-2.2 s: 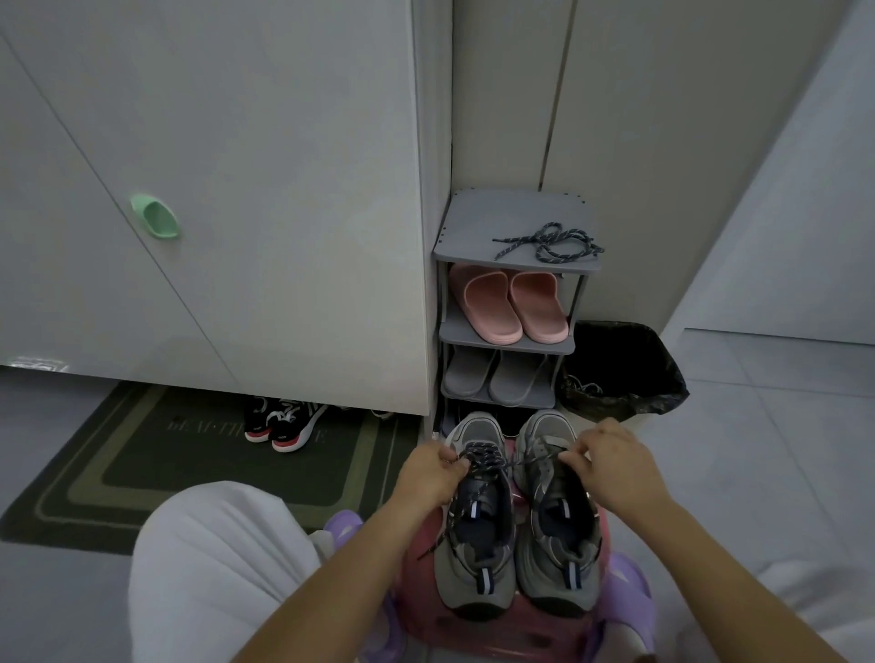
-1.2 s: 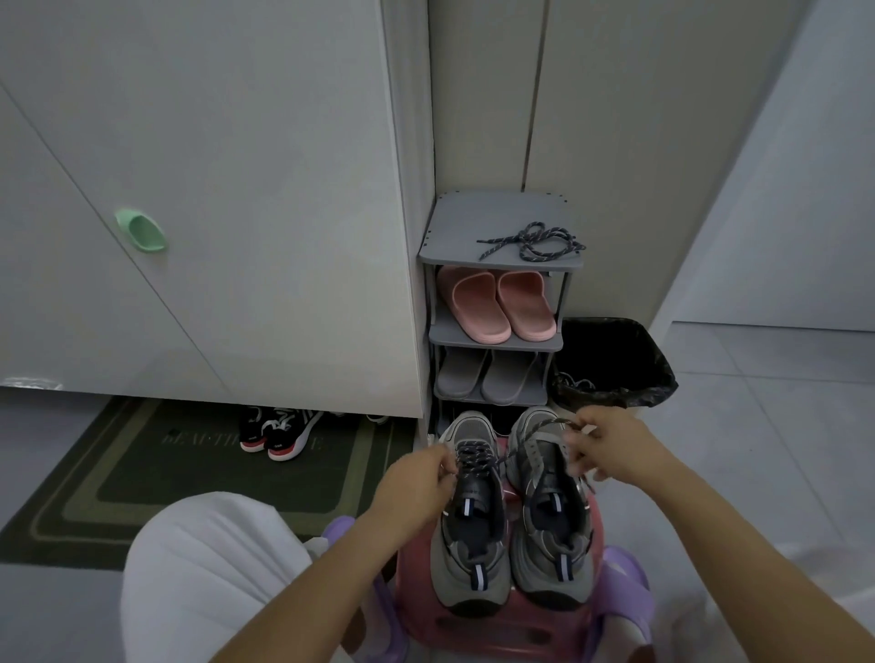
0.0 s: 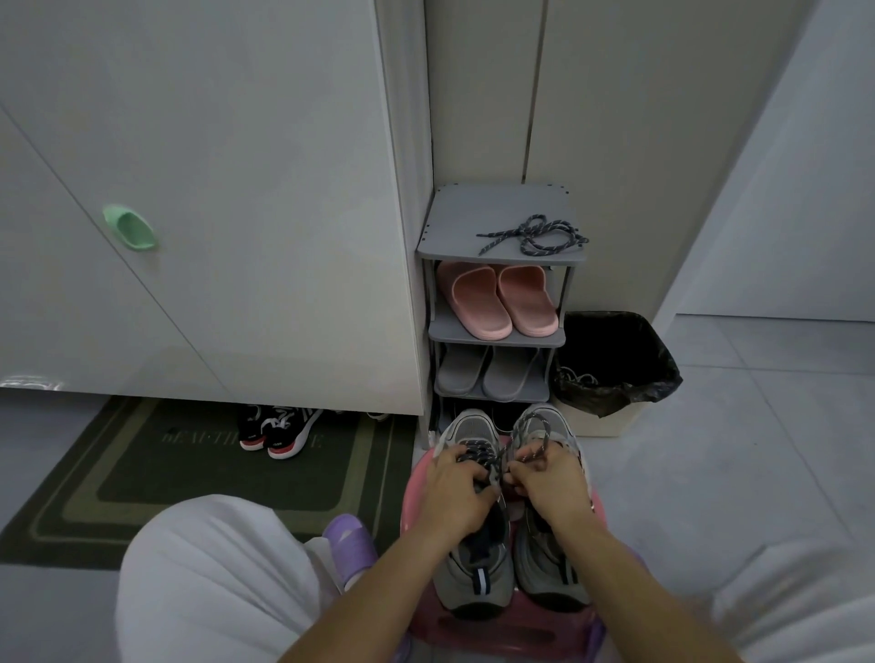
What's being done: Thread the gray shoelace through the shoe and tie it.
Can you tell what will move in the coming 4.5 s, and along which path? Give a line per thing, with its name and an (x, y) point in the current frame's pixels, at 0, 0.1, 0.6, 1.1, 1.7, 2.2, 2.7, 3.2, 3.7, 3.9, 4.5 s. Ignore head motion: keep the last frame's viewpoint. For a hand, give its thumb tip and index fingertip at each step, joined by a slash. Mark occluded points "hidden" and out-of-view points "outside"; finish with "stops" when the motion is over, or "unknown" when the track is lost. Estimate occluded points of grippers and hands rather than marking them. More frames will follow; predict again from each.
gray speckled shoelace: (491, 462) (491, 462) (498, 468) (471, 459) (483, 463) (494, 464) (468, 460) (467, 466) (460, 463) (445, 464) (462, 459)
left hand: (498, 477)/(490, 468) (502, 481)/(494, 471) (489, 471)/(492, 477) (420, 468)/(422, 477) (465, 471)/(465, 444) (497, 492)/(489, 462) (440, 478)/(433, 497) (410, 521)/(397, 531) (434, 476)/(435, 483) (429, 461)/(434, 463) (446, 455)/(440, 455)
right hand: (515, 469)/(515, 463) (509, 471)/(513, 465) (490, 491)/(505, 493) (499, 493)/(513, 503) (495, 493)/(511, 452) (496, 495)/(513, 446) (493, 491)/(513, 453) (496, 492)/(508, 474) (472, 456)/(474, 442) (453, 463)/(454, 453) (454, 488)/(465, 477)

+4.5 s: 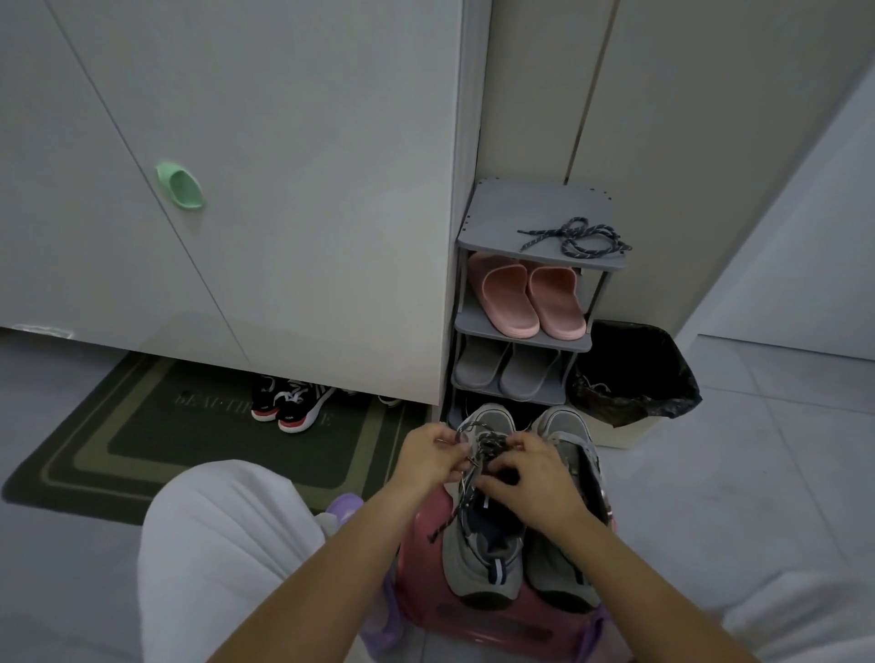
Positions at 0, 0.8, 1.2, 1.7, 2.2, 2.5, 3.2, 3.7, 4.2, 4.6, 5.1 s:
gray speckled shoelace: (576, 236) (576, 236) (576, 236) (576, 236) (576, 236) (584, 235) (595, 234) (622, 256) (600, 339) (592, 378) (603, 404)
gray sneaker, left foot: (484, 517) (485, 514) (485, 510) (468, 503) stops
left hand: (469, 445)/(464, 444) (494, 467)/(478, 456) (487, 461)/(474, 445) (478, 450)/(483, 449) (524, 370)/(514, 364) (565, 244)/(558, 242) (568, 190)/(558, 206) (506, 213)/(491, 237) (493, 397)/(495, 414) (593, 372)/(582, 372) (579, 398)/(565, 388)
right hand: (476, 479)/(485, 469) (493, 462)/(495, 463) (538, 478)/(541, 478) (579, 487)/(579, 494) (600, 396)/(598, 394) (627, 276)/(620, 274) (659, 219)/(649, 220) (745, 270)/(740, 291) (645, 299)/(652, 323) (590, 379)/(603, 394) (620, 427)/(626, 438)

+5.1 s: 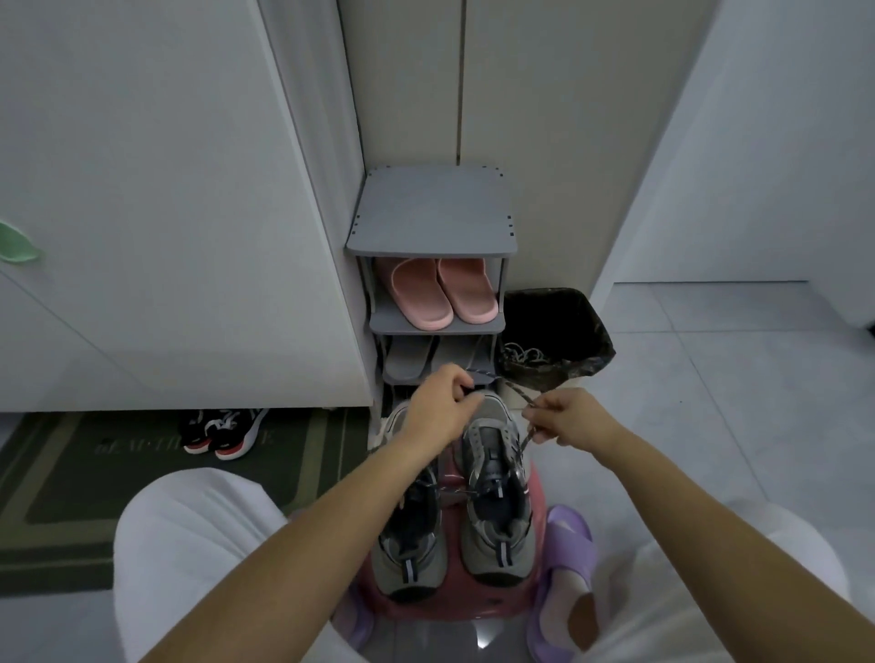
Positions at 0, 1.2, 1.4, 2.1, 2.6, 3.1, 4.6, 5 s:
gray speckled shoelace: (513, 388) (510, 417) (515, 422) (504, 418) (511, 421) (514, 422) (481, 422) (482, 417)
gray sneaker, right foot: (495, 489) (495, 489) (495, 502) (501, 514) (500, 512) (492, 508) (492, 499) (491, 496)
left hand: (483, 392)/(471, 383) (510, 425)/(507, 435) (503, 419)/(499, 432) (496, 435)/(504, 429) (492, 437)/(499, 438) (487, 433)/(477, 429) (398, 421)/(403, 425) (439, 417)/(431, 414)
right hand: (525, 411)/(531, 422) (509, 430)/(511, 439) (523, 426)/(522, 428) (510, 429)/(509, 429) (501, 443)/(509, 452) (510, 450)/(501, 454) (515, 449)/(508, 465) (513, 451)/(508, 465)

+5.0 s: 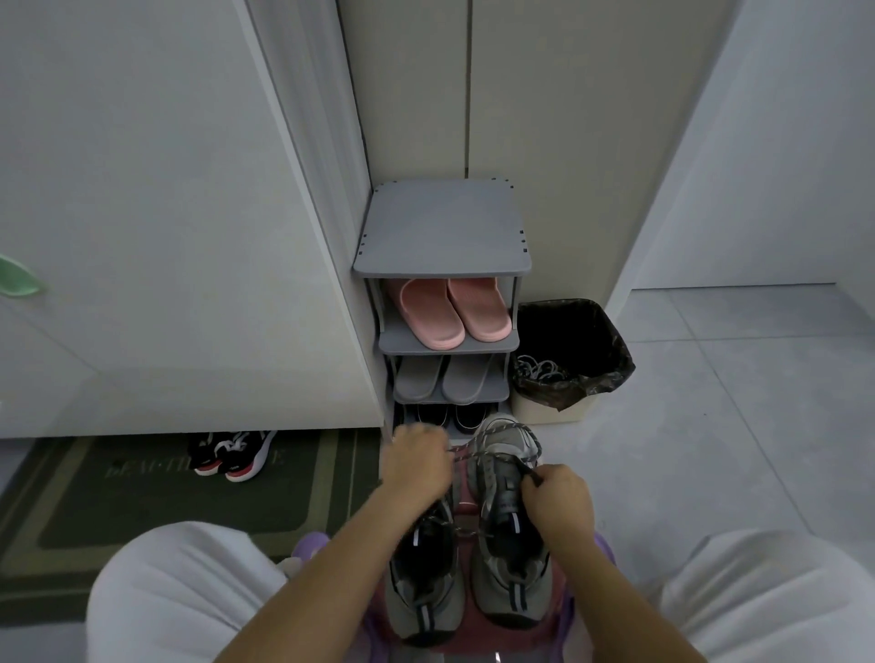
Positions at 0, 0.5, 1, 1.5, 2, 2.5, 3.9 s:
gray speckled shoelace: (498, 443) (515, 437) (481, 455) (470, 452) (509, 408) (491, 377) (490, 436)
left hand: (453, 445)/(445, 440) (489, 452)/(492, 443) (417, 479)/(427, 484) (454, 452)/(457, 442) (465, 380)/(465, 388) (416, 439)/(416, 448) (486, 440)/(481, 438)
right hand: (532, 479)/(527, 495) (535, 480)/(531, 496) (534, 477)/(528, 490) (480, 443)/(483, 438) (483, 354)/(486, 384) (555, 327)/(548, 335) (500, 459)/(506, 474)

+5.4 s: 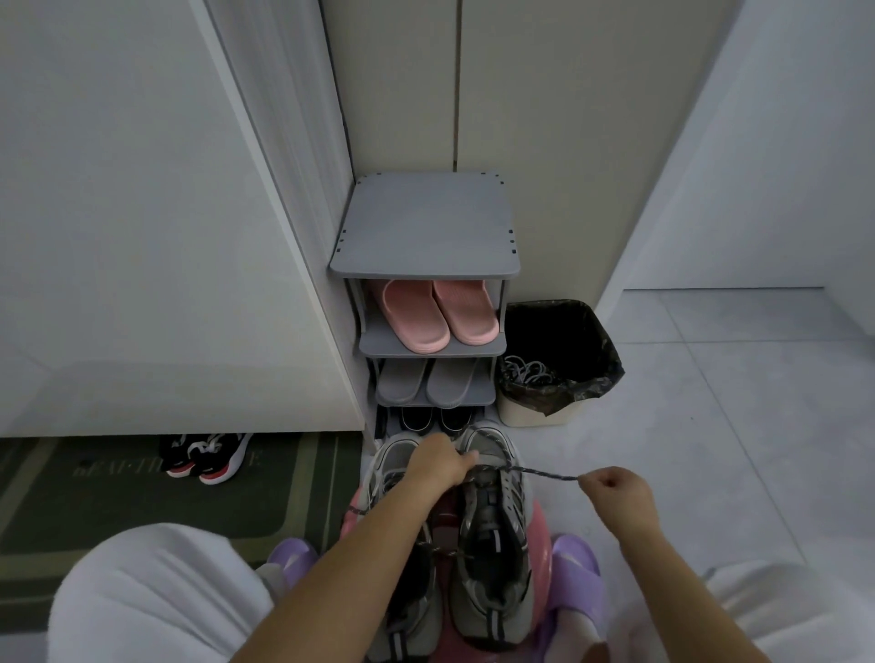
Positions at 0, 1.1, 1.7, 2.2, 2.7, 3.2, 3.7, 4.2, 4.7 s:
gray speckled shoelace: (520, 469) (466, 455) (517, 471) (482, 468) (513, 470) (479, 469) (507, 469) (509, 477) (533, 463)
left hand: (477, 450)/(452, 466) (432, 466)/(411, 466) (467, 466)/(460, 464) (478, 470)/(468, 460) (472, 468)/(466, 468) (474, 470)/(464, 465) (471, 470)/(467, 469) (441, 455)/(439, 458) (514, 482)/(516, 494)
right hand: (586, 481)/(587, 492) (500, 461)/(497, 468) (593, 485)/(585, 491) (497, 455)/(496, 455) (571, 480)/(565, 492) (496, 458)/(500, 461) (549, 474)/(543, 486) (545, 496)/(557, 483) (582, 448)/(566, 444)

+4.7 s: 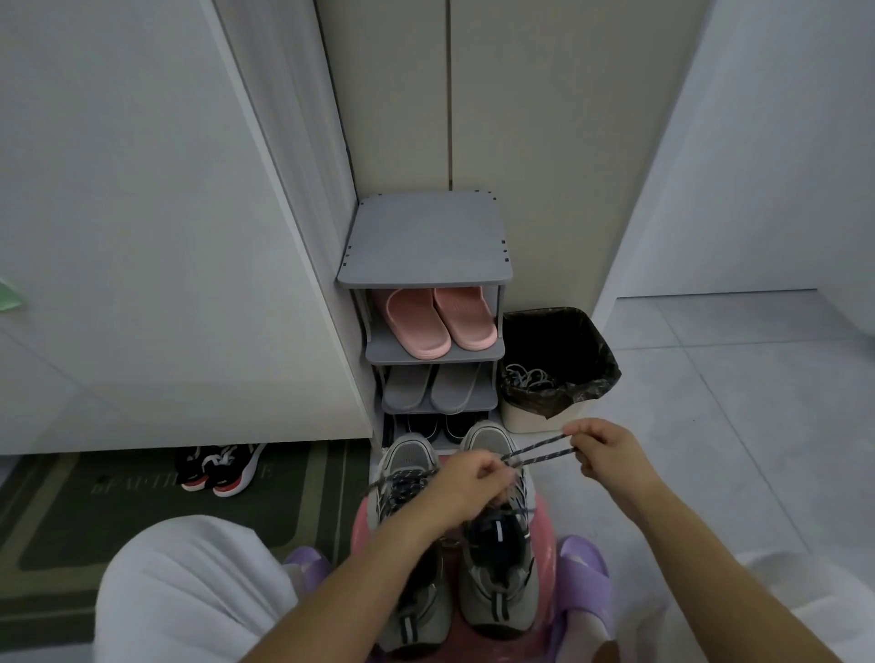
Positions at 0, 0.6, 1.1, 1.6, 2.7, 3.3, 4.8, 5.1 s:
gray speckled shoelace: (530, 454) (497, 461) (507, 463) (505, 463) (494, 462) (489, 466) (468, 467) (469, 465)
left hand: (513, 471)/(515, 482) (507, 470)/(491, 470) (504, 477)/(504, 463) (501, 471)/(503, 462) (457, 450)/(460, 459) (398, 469)/(384, 460) (367, 503)/(362, 516) (427, 442)/(436, 447)
right hand: (577, 440)/(561, 435) (491, 473)/(489, 480) (521, 469)/(516, 472) (522, 452)/(514, 454) (522, 500)/(515, 506) (503, 478)/(511, 485) (508, 488)/(509, 462) (492, 468)/(505, 452)

